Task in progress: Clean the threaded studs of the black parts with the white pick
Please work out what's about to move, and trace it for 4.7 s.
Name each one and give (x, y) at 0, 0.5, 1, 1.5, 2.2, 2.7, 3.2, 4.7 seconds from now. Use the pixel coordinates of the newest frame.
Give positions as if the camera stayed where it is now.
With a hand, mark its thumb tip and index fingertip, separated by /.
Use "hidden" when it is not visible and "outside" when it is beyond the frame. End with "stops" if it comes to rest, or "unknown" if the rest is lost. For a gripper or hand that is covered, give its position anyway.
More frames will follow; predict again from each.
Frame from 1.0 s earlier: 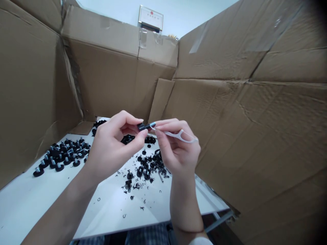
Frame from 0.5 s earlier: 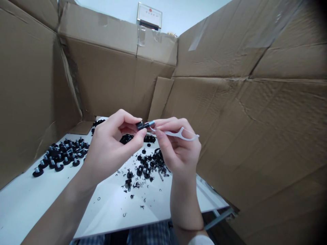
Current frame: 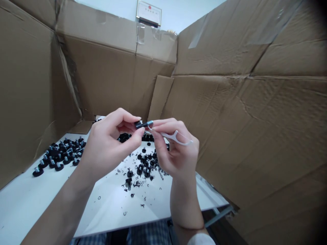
black knob with threaded stud: (142, 125) (142, 126) (145, 127) (145, 129) (145, 130) (145, 130) (146, 132) (140, 131)
white floss pick: (171, 136) (171, 137) (174, 135) (182, 143) (176, 141) stops
left hand: (141, 130)/(139, 125) (140, 130)/(138, 127) (144, 132)/(141, 130) (142, 132)/(141, 129) (142, 130)/(147, 129) (143, 132)/(148, 131) (145, 134)/(151, 133) (146, 134)/(147, 127)
right hand: (154, 136)/(152, 136) (155, 136)/(152, 137) (157, 134)/(155, 135) (167, 134)/(156, 125) (157, 138)/(156, 139) (158, 138)/(158, 139) (157, 137)/(158, 139) (156, 135)/(156, 138)

